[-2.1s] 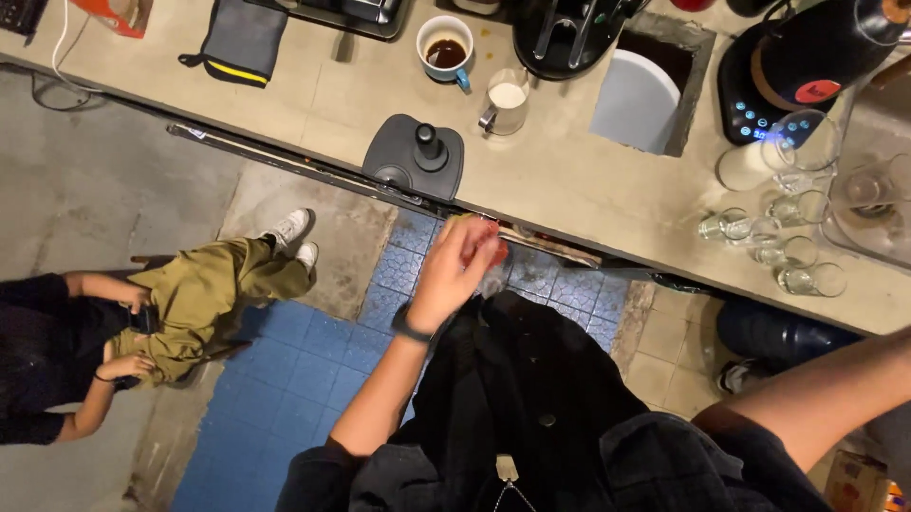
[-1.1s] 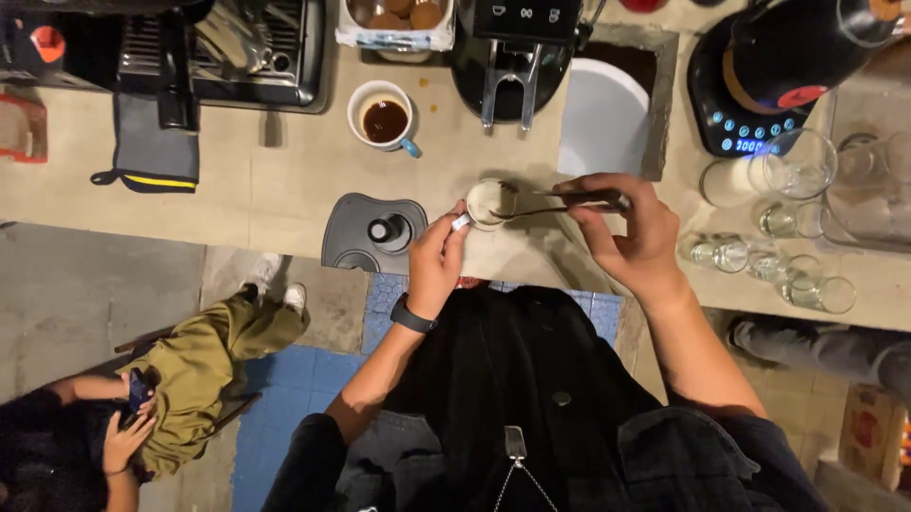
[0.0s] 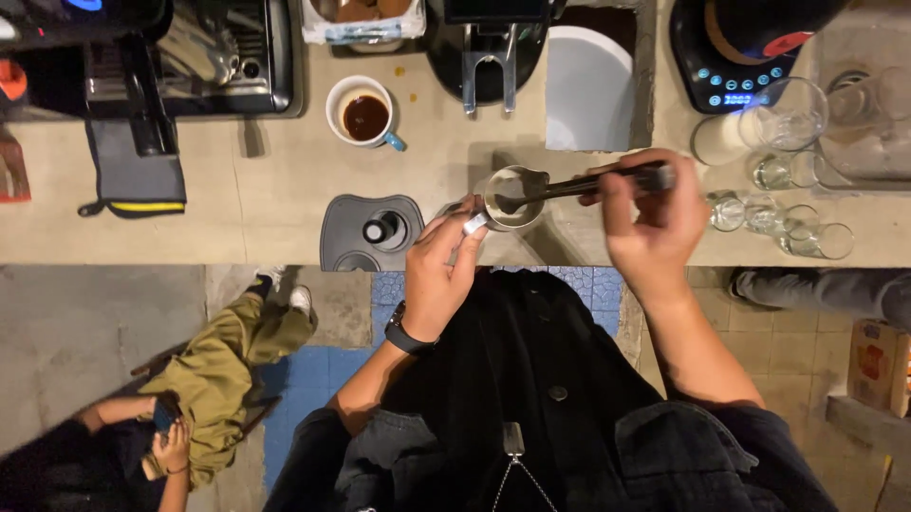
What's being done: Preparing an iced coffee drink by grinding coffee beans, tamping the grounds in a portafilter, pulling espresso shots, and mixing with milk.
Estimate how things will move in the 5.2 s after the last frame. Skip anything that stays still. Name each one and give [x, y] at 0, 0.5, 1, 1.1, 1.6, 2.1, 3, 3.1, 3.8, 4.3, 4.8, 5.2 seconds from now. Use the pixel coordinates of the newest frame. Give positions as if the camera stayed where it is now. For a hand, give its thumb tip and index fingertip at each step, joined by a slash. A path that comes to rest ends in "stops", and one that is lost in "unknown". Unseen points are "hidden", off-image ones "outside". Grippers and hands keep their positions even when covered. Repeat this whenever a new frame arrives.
small steel milk pitcher: [512, 198] [626, 209] [740, 196] [743, 199] [749, 208] [698, 215] [686, 209] [689, 205] [585, 215] [462, 210] [459, 195] [457, 195]
metal tongs: [587, 185] [718, 195] outside outside outside hidden hidden hidden hidden hidden hidden hidden
left hand: [482, 227]/[482, 220] [575, 228]/[575, 223] [679, 231]/[671, 208] [685, 235]/[674, 212] [696, 245]/[688, 225] [658, 256]/[647, 238] [653, 250]/[642, 229] [657, 248]/[646, 226] [565, 252]/[562, 243] [451, 245]/[451, 224] [449, 234]/[425, 204] [420, 329]/[426, 307]
right hand: [605, 172]/[621, 162] [793, 176]/[791, 172] outside outside outside outside unknown

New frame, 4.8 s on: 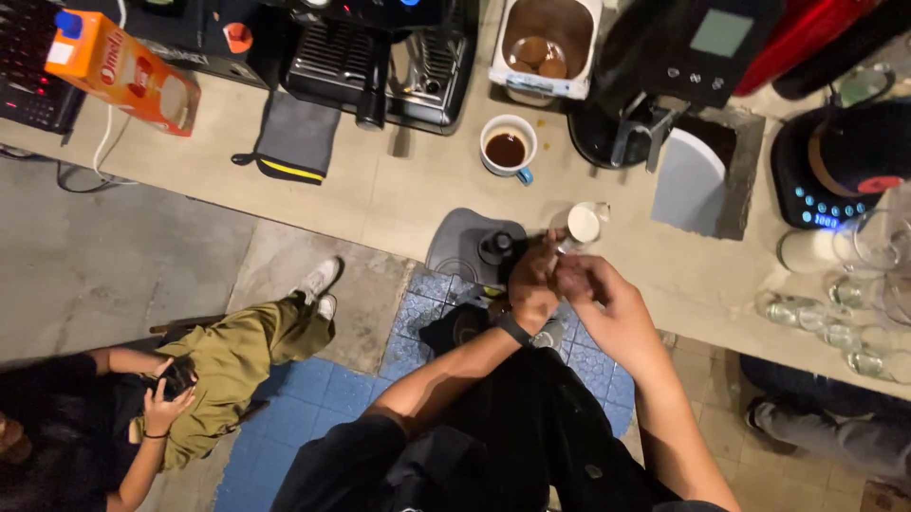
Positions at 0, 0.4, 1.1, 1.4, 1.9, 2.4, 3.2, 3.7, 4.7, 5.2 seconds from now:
large steel pitcher: [424, 64] [424, 64] [424, 64] [389, 67] [382, 62] [374, 73] [362, 88] [386, 162] [714, 304] [714, 293]
left hand: [566, 256]/[551, 225] [548, 322]/[550, 307] [424, 243]/[424, 262] [415, 229]/[407, 242] [400, 214]/[395, 218] [395, 220]/[392, 223] [398, 221]/[397, 231] [403, 234]/[401, 235] [474, 276]/[471, 288] [492, 276]/[490, 290]
right hand: [567, 283]/[567, 259] [588, 268]/[577, 310] [370, 90]/[372, 87] [385, 83]/[384, 84] [409, 60]/[398, 84] [415, 43]/[418, 76] [390, 63]/[410, 85] [410, 167]/[415, 191] [724, 345]/[698, 364] [720, 330]/[696, 343]

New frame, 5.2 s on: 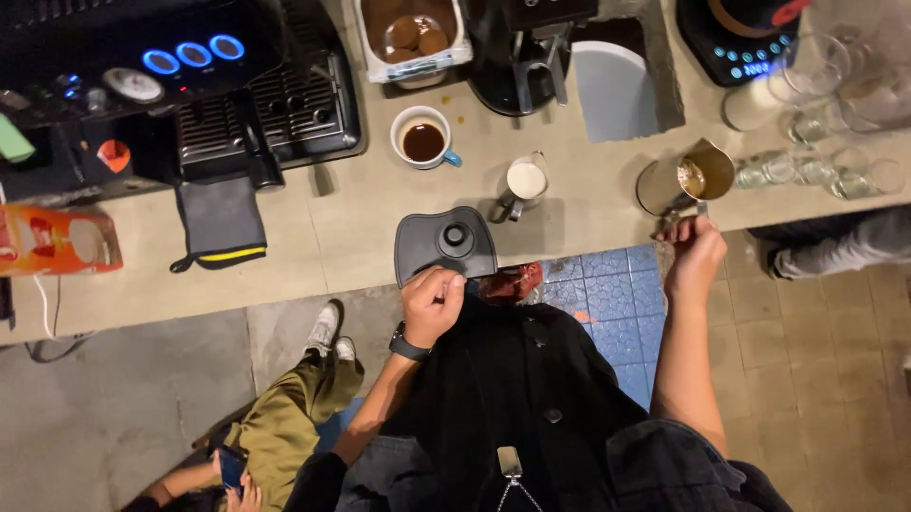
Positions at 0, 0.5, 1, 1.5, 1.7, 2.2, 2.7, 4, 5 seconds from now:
portafilter with black handle: [255, 142] [255, 142] [256, 131] [185, 133] [247, 146] [388, 100] [431, 39] [427, 1] [412, 32]
left hand: [456, 272]/[461, 285] [331, 254]/[348, 265] [235, 199]/[176, 176] [236, 177]/[185, 171] [241, 184]/[169, 174] [279, 198]/[279, 191] [390, 43]/[396, 59] [369, 41]/[391, 68] [362, 41]/[394, 63]
right hand: [700, 218]/[683, 241] [482, 234]/[488, 224] [245, 99]/[232, 122] [216, 105]/[178, 118] [260, 144]/[230, 164] [396, 117]/[386, 136] [441, 85]/[456, 51] [432, 54]/[455, 25] [422, 68]/[438, 51]

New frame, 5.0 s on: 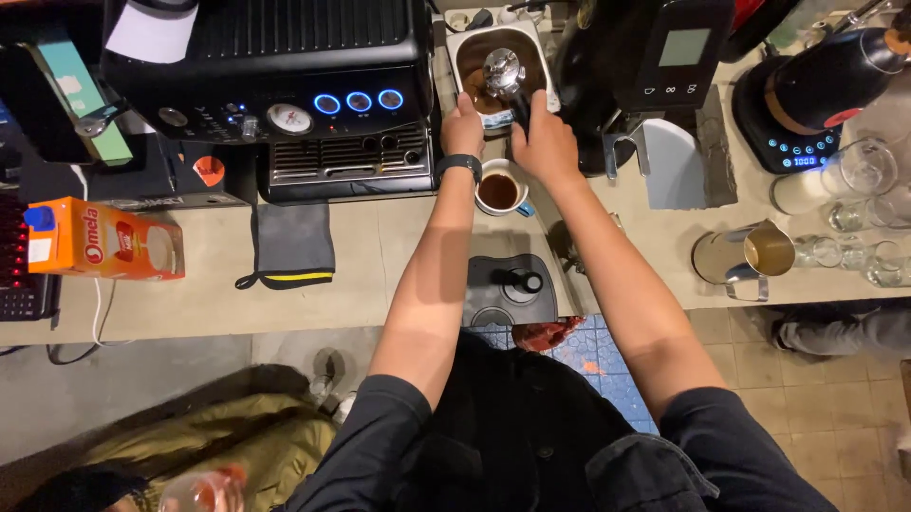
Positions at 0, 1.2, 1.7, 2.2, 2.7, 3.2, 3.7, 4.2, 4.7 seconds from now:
portafilter with black handle: [512, 92] [540, 82] [523, 286] [533, 422] [534, 459] [552, 414] [556, 408] [553, 404] [559, 387]
red cloth: [545, 334] [545, 334] [547, 331] [548, 329] [535, 325] [558, 368] [579, 378] [589, 379] [587, 356]
left hand: [459, 93]/[481, 115] [468, 97]/[483, 127] [561, 307]/[564, 284] [554, 443]/[551, 462] [553, 477]/[552, 493] [570, 442]/[565, 443] [556, 439]/[542, 419] [555, 432]/[537, 417] [565, 419]/[541, 400]
right hand: [515, 124]/[532, 111] [561, 100]/[551, 117] [553, 300]/[544, 338] [541, 359]/[550, 353] [547, 367]/[558, 358] [588, 412]/[577, 414] [588, 418]/[589, 380] [592, 432]/[590, 398] [592, 415]/[594, 373]

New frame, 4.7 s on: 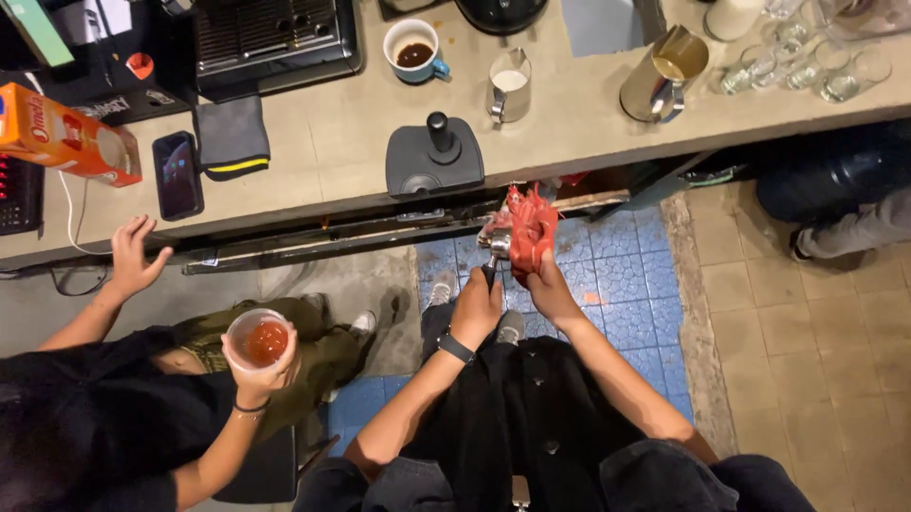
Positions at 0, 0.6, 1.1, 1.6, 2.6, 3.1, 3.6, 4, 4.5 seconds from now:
portafilter with black handle: [494, 256] [499, 250] [499, 248] [505, 248] [487, 244] [494, 247] [492, 248] [471, 236] [437, 217]
red cloth: [528, 230] [526, 228] [530, 222] [528, 222] [519, 233] [522, 219] [516, 213] [516, 234] [519, 223]
left hand: [500, 284]/[480, 273] [508, 278]/[488, 268] [505, 278]/[486, 264] [510, 276]/[489, 265] [494, 269]/[472, 260] [500, 274]/[483, 265] [498, 267]/[483, 263] [468, 261]/[476, 270] [433, 251]/[450, 243]
right hand: [529, 279]/[526, 236] [530, 265]/[520, 229] [539, 263]/[532, 235] [534, 264]/[533, 237] [520, 262]/[529, 236] [497, 259]/[505, 239] [498, 241]/[513, 222] [524, 230]/[528, 233] [530, 229]/[537, 233]

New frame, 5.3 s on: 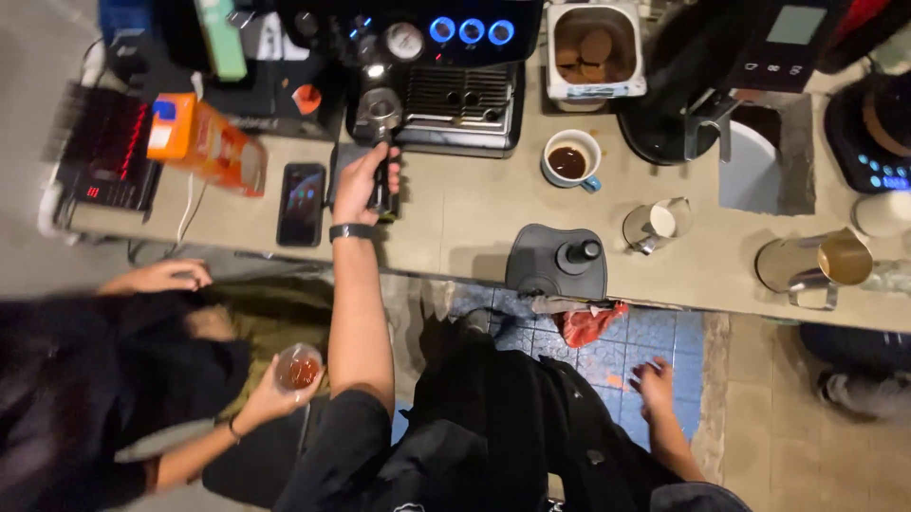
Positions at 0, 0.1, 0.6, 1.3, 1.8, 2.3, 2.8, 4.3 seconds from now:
large steel pitcher: [813, 263] [813, 263] [813, 263] [809, 258] [755, 235] [528, 180] [511, 167] [587, 153]
portafilter with black handle: [380, 137] [377, 121] [372, 118] [384, 125] stops
clear plastic cup of amber drink: [299, 370] [299, 370] [299, 370] [299, 370] [299, 370] [299, 370] [407, 273] [645, 302]
left hand: [388, 144]/[396, 152] [382, 136]/[392, 143] [376, 98]/[389, 107] [558, 212]/[538, 200] [681, 307]/[674, 303] [484, 283]/[445, 294] [434, 267]/[351, 267] [694, 361]/[681, 235]
right hand: [642, 364]/[655, 357] [659, 373]/[672, 368] [771, 358]/[784, 359] [836, 296]/[811, 295] [839, 253]/[804, 284] [565, 178]/[555, 194] [538, 184]/[532, 191] [657, 331]/[724, 255]

